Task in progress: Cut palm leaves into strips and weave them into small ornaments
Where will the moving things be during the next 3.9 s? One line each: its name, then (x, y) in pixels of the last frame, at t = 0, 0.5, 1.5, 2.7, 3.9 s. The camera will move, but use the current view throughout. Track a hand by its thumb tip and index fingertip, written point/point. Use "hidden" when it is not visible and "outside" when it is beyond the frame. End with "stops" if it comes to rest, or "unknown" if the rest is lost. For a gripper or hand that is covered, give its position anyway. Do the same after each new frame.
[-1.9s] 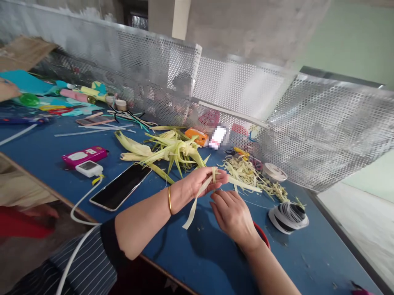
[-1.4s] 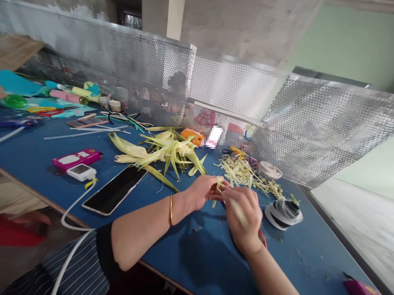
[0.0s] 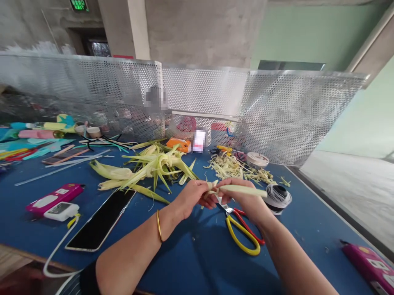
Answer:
pale green woven leaf strip: (213, 188) (218, 195) (215, 192) stops
left hand: (217, 186)/(218, 194) (227, 197)/(222, 208) (216, 194)/(223, 201) (213, 194)/(225, 205) (214, 186)/(222, 197)
right hand: (221, 188)/(216, 188) (218, 187)/(221, 195) (229, 178)/(227, 184) (226, 194)/(230, 205) (218, 191)/(220, 193)

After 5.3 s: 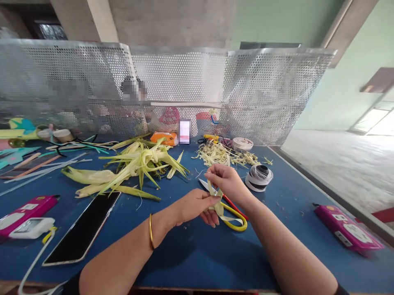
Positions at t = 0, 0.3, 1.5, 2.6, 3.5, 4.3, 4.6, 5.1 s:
pale green woven leaf strip: (217, 203) (221, 212) (205, 187) (194, 176) (191, 175) (198, 180) (200, 182) (204, 187)
left hand: (226, 196)/(220, 215) (230, 204)/(229, 230) (207, 177)/(215, 193) (192, 168)/(207, 173) (190, 166)/(201, 174) (197, 172)/(208, 184) (200, 170)/(211, 185) (211, 179)/(212, 195)
right hand: (205, 174)/(210, 179) (213, 164)/(216, 170) (208, 169)/(215, 185) (207, 175)/(210, 183) (205, 191)/(210, 195) (214, 167)/(220, 178) (230, 158)/(233, 155) (202, 176)/(206, 182)

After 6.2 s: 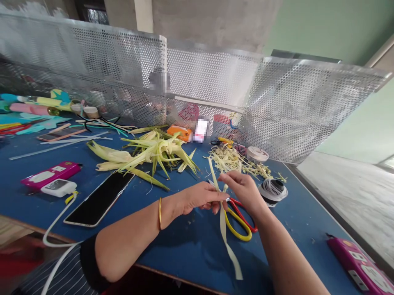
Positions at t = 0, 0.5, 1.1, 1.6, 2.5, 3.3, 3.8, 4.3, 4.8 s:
pale green woven leaf strip: (222, 197) (224, 202) (225, 203) (224, 205) (223, 200) (222, 205) (221, 189) (209, 180) (208, 180)
left hand: (234, 197)/(227, 211) (228, 214)/(225, 223) (228, 204)/(231, 221) (228, 203)/(233, 225) (224, 198)/(222, 206) (225, 207)/(223, 215) (223, 187)/(223, 194) (215, 172)/(218, 174) (213, 171)/(217, 173)
right hand: (219, 174)/(222, 184) (217, 178)/(223, 186) (215, 180)/(223, 188) (214, 178)/(220, 188) (215, 177)/(221, 187) (216, 177)/(220, 187) (225, 173)/(224, 177) (208, 187)/(210, 195) (212, 193)/(215, 199)

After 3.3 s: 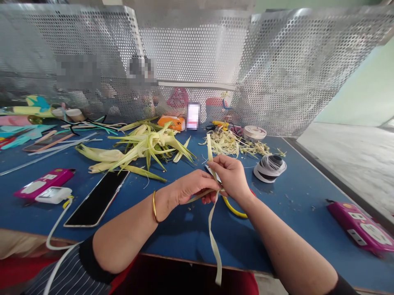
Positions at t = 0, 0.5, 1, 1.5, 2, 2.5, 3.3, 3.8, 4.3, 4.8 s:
pale green woven leaf strip: (218, 188) (215, 174) (203, 166) (202, 166) (203, 165) (201, 159) (210, 169) (211, 169) (202, 164) (209, 171)
left hand: (221, 191)/(218, 199) (217, 171)/(218, 178) (208, 157)/(211, 159) (206, 156)/(210, 158) (204, 157)/(208, 158) (197, 152)/(207, 157) (215, 167)/(216, 175) (214, 169)/(214, 175) (205, 157)/(208, 161) (218, 169)/(215, 176)
right hand: (209, 162)/(214, 171) (217, 157)/(217, 161) (204, 173)/(206, 181) (208, 178)/(211, 184) (210, 182)/(213, 185) (211, 164)/(218, 177) (210, 161)/(214, 169) (211, 157)/(214, 165) (199, 172)/(212, 181) (217, 156)/(214, 159)

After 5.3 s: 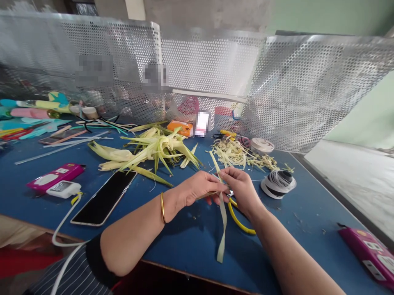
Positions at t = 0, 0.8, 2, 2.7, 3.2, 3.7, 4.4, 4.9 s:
pale green woven leaf strip: (220, 188) (204, 167) (216, 173) (213, 173) (216, 174) (220, 179) (214, 176) (218, 178)
left hand: (233, 186)/(229, 196) (208, 163)/(214, 166) (219, 170)/(226, 174) (217, 173)/(216, 178) (223, 174)/(222, 182) (228, 179)/(228, 191) (221, 174)/(224, 183) (222, 180)/(225, 187)
right hand: (219, 170)/(222, 178) (208, 191)/(207, 196) (220, 170)/(228, 180) (217, 185)/(213, 187) (222, 176)/(218, 180) (224, 173)/(231, 183) (232, 179)/(226, 175) (258, 155)/(243, 159)

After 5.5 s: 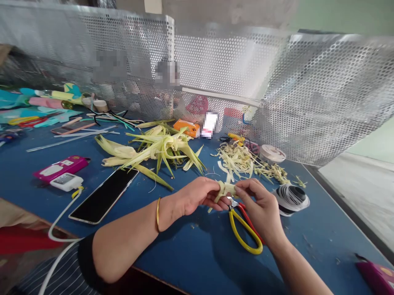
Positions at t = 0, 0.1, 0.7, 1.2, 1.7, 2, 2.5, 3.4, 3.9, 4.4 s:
pale green woven leaf strip: (225, 188) (226, 189) (226, 191) (228, 193) (226, 194) (224, 192) (224, 190) (228, 209) (235, 210) (240, 211)
left hand: (226, 189)/(233, 198) (226, 189)/(234, 198) (227, 186)/(233, 199) (232, 189)/(233, 203) (232, 187)/(232, 201) (229, 186)/(232, 200) (229, 183)/(232, 197) (232, 204)/(235, 220) (238, 215)/(236, 221) (245, 222)/(240, 224)
right hand: (237, 187)/(234, 193) (237, 188)/(235, 194) (237, 190)/(236, 198) (236, 192)/(236, 198) (232, 192)/(233, 193) (232, 193)/(231, 200) (233, 192)/(232, 192) (229, 207)/(231, 212) (226, 199)/(230, 203) (234, 187)/(238, 195)

